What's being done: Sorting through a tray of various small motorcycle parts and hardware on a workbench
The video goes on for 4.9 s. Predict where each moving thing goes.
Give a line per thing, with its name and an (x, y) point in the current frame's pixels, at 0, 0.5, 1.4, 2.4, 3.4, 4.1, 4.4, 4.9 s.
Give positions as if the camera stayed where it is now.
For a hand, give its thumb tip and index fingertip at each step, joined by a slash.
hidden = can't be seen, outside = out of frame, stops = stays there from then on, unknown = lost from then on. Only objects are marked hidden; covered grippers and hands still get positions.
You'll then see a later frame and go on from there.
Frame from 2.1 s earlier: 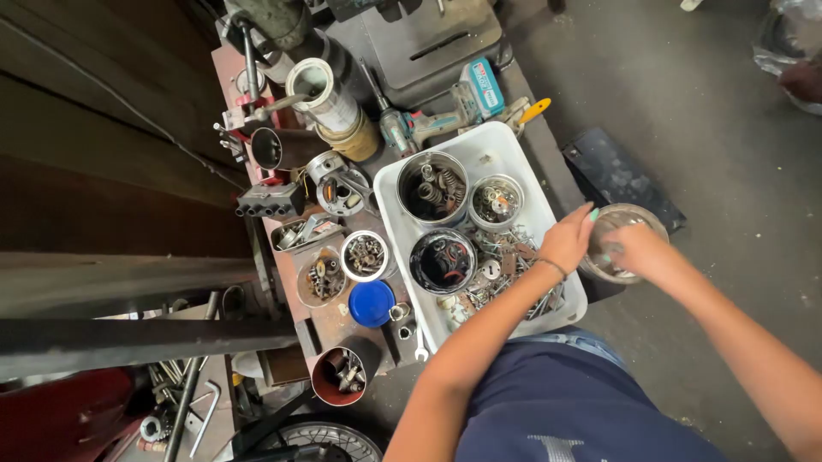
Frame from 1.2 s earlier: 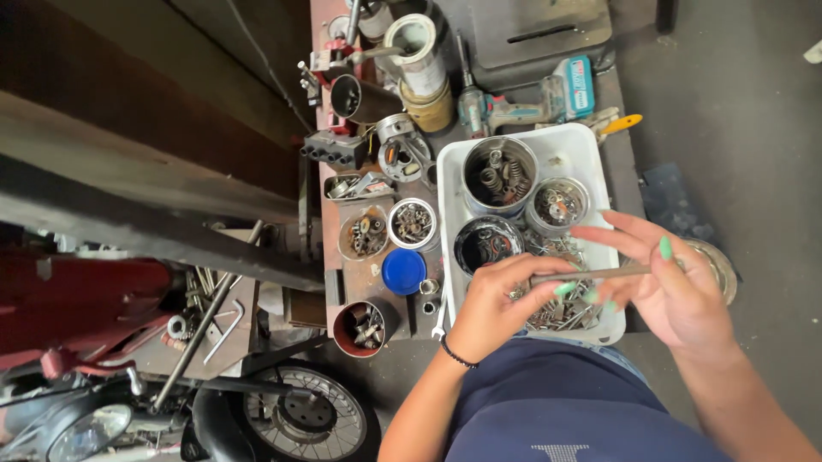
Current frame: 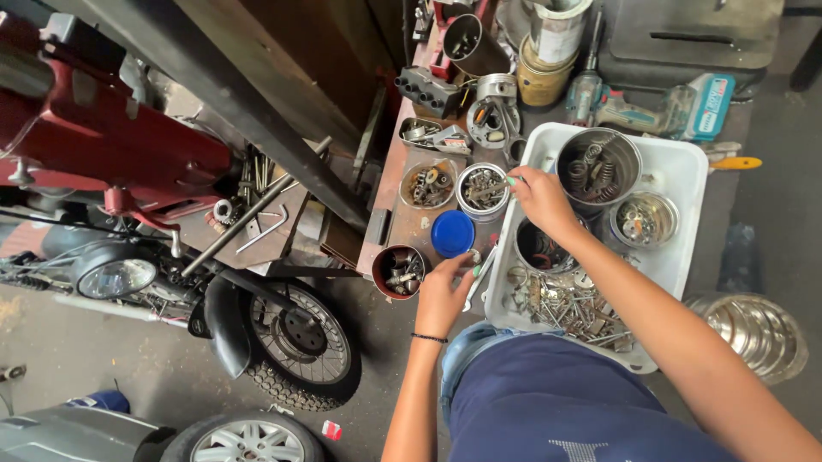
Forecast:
long metal bolt: (492, 190) (480, 186) (445, 176) (436, 185) stops
large clear ribbed jar: (748, 336) (748, 336) (748, 336) (748, 336) (736, 352) (765, 285) (764, 290) (761, 291)
left hand: (473, 272)/(472, 255) (460, 268)/(458, 255) (453, 273)/(450, 260) (447, 286)/(444, 273) (623, 309)/(626, 297) (762, 371)/(792, 364) (717, 353)/(728, 349) (657, 335)/(663, 330)
right hand: (513, 180)/(508, 175) (491, 180)/(484, 175) (462, 152)/(454, 147) (454, 165)/(438, 155) (796, 383)/(809, 380) outside outside outside

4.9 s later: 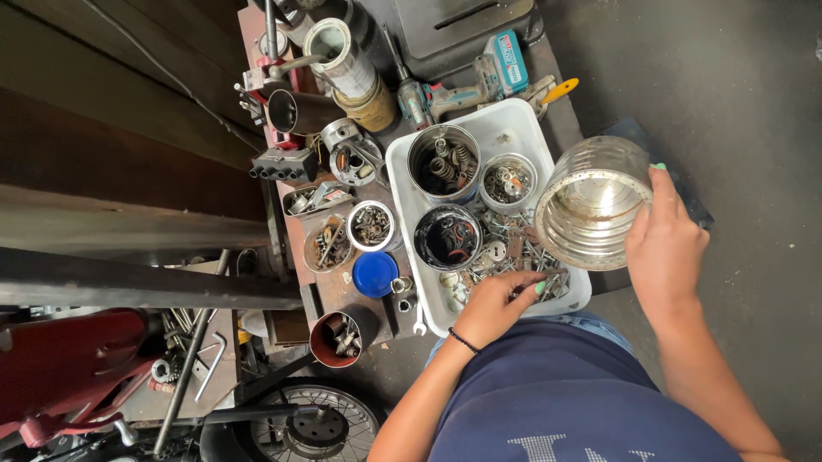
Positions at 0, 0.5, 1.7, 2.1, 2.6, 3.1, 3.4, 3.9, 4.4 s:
large clear ribbed jar: (595, 204) (595, 202) (611, 163) (603, 163) stops
rusty flat metal bracket: (515, 249) (515, 249) (515, 249) (515, 249) (515, 249) (513, 253) (523, 241) (604, 168) (581, 189)
left hand: (535, 288)/(543, 279) (535, 289)/(544, 280) (514, 276)/(523, 268) (519, 266)/(518, 266) (423, 161)/(424, 156) (458, 234)/(455, 219) (461, 267)/(463, 261) (471, 283)/(474, 276) (488, 291)/(491, 287)
right hand: (650, 210)/(658, 171) (650, 210)/(657, 170) (643, 169)/(676, 158) (598, 221)/(604, 206) (524, 250)/(515, 233) (527, 255)/(529, 248) (548, 230)/(553, 223) (638, 158)/(654, 160) (616, 173)/(630, 175)

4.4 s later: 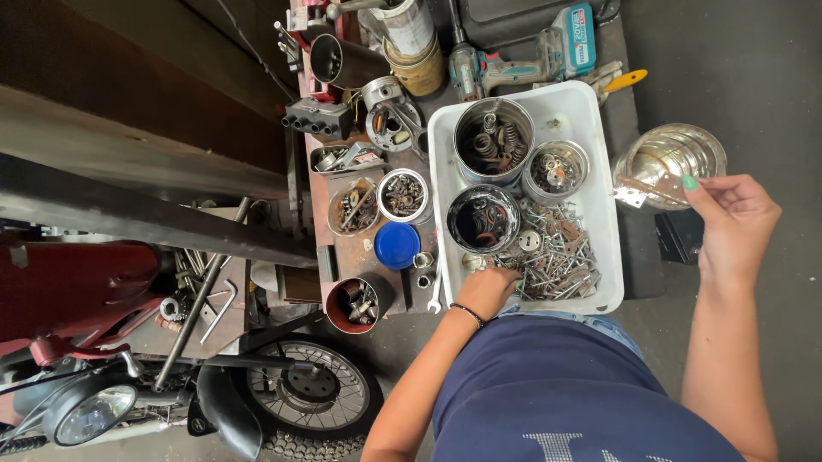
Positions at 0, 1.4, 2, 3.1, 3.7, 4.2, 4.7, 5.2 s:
rusty flat metal bracket: (650, 193) (555, 256) (552, 261) (494, 218) (502, 222) (517, 229) (503, 233) (500, 248)
round slotted metal disc: (529, 240) (529, 240) (529, 240) hidden (582, 216) (527, 220) (511, 239) (500, 230)
left hand: (516, 282)/(519, 279) (541, 256)/(531, 290) (535, 253)/(537, 287) (491, 229)/(501, 230) (494, 230)/(504, 229) (511, 240)/(516, 232) (512, 243)/(510, 230) (494, 234)/(492, 208)
right hand: (688, 181)/(704, 185) (577, 243)/(583, 242) (569, 244)/(576, 248) (525, 248)/(527, 227) (593, 211)/(594, 200) (540, 217)/(533, 204) (541, 215)/(528, 196) (568, 240)/(561, 227)

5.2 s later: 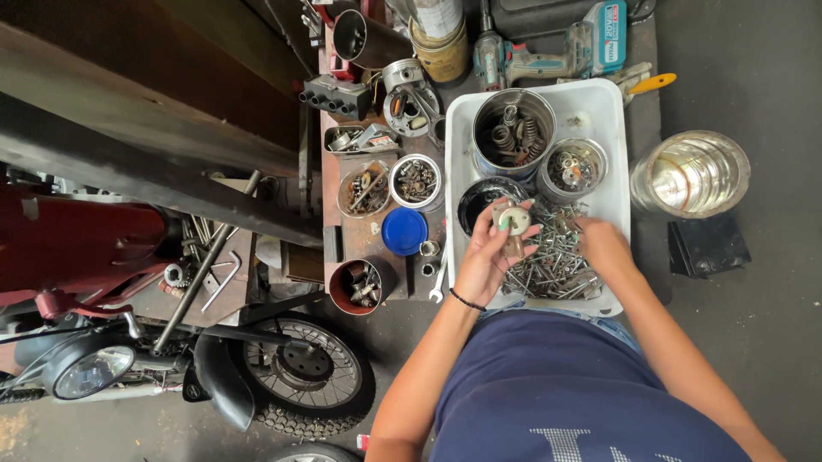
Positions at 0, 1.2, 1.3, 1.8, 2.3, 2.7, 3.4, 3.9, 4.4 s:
rusty flat metal bracket: (512, 239) (515, 257) (512, 251) (515, 253) (510, 257) (499, 254) (501, 254) (508, 260) (486, 265)
round slotted metal disc: (514, 221) (515, 246) (512, 244) (514, 244) (510, 245) (496, 242) (495, 242) (506, 245) (475, 255)
small round metal washer: hidden hidden hidden (571, 223) (511, 243) (497, 239) (496, 240) hidden hidden
left hand: (508, 225)/(508, 199) (503, 220)/(534, 219) (511, 224)/(531, 222) (494, 215)/(534, 217) (500, 219)/(525, 217) (482, 216)/(509, 216) (478, 212)/(512, 212) (492, 219)/(518, 223) (457, 226)/(478, 229)
right hand: (579, 239)/(572, 226) (563, 215)/(556, 204) (556, 227)/(548, 213) (579, 218)/(575, 195) (575, 210)/(566, 194) (575, 233)/(567, 222) (538, 225)/(534, 223) (521, 233)/(513, 219) (541, 252)/(530, 248)

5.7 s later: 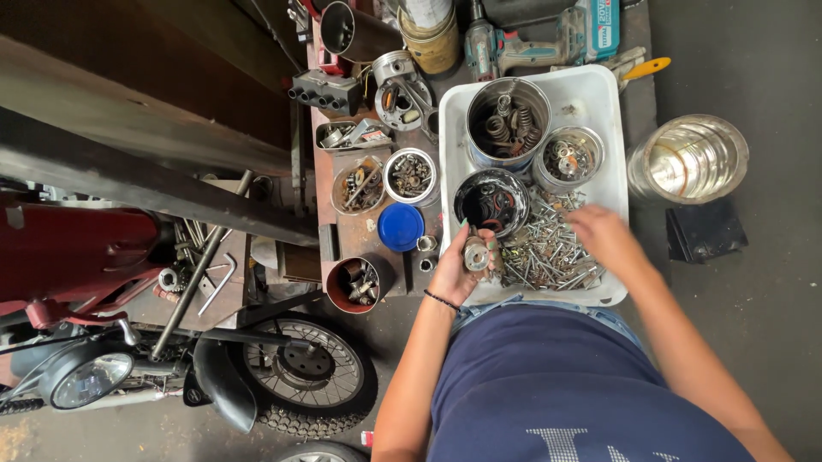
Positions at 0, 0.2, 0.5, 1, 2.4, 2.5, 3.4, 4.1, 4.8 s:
round slotted metal disc: (475, 255) (478, 256) (485, 272) hidden hidden hidden hidden hidden hidden
left hand: (468, 223)/(490, 237) (475, 227)/(490, 236) (497, 242)/(508, 259) (503, 259)/(500, 267) (509, 259)/(505, 273) (507, 260)/(503, 274) (505, 258)/(501, 272) (575, 213)/(570, 209) (697, 183)/(705, 166)
right hand: (572, 229)/(563, 220) (569, 248)/(563, 242) (621, 200)/(612, 184) (708, 170)/(710, 156) (567, 227)/(536, 212) (552, 226)/(532, 224) (566, 220)/(557, 211) (665, 194)/(678, 184) (691, 224)/(690, 215)

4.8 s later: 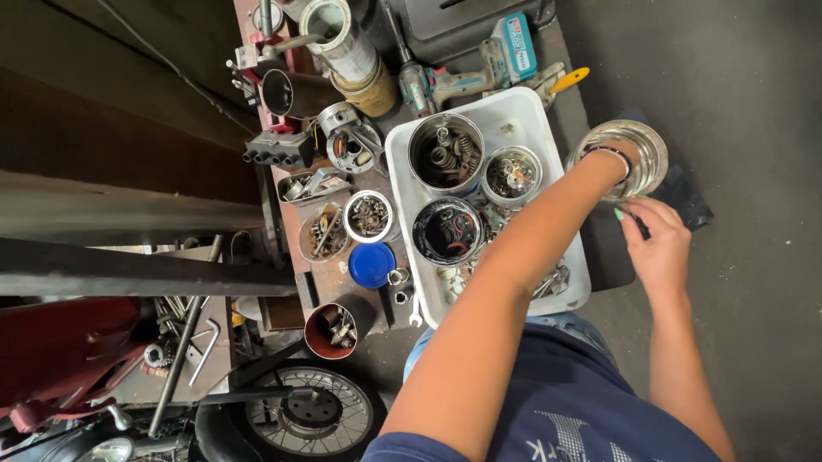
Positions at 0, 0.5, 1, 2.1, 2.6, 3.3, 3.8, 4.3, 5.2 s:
slim silver pin: hidden hidden hidden hidden hidden (534, 237) (491, 255) (468, 249) (480, 245)
left hand: (640, 169)/(644, 152) (537, 209)/(547, 198) (480, 277)/(484, 270) (475, 274)/(478, 274) (502, 275)/(493, 272) (483, 274)/(474, 276) (483, 249)/(500, 263) (476, 250)/(483, 235) (485, 243)/(496, 249)
right hand: (625, 214)/(623, 206) (525, 244)/(515, 240) (515, 244)/(504, 229) (490, 268)/(490, 263) (506, 272)/(498, 263) (536, 229)/(537, 210) (505, 240)/(498, 226) (511, 281)/(505, 274) (537, 284)/(525, 272)

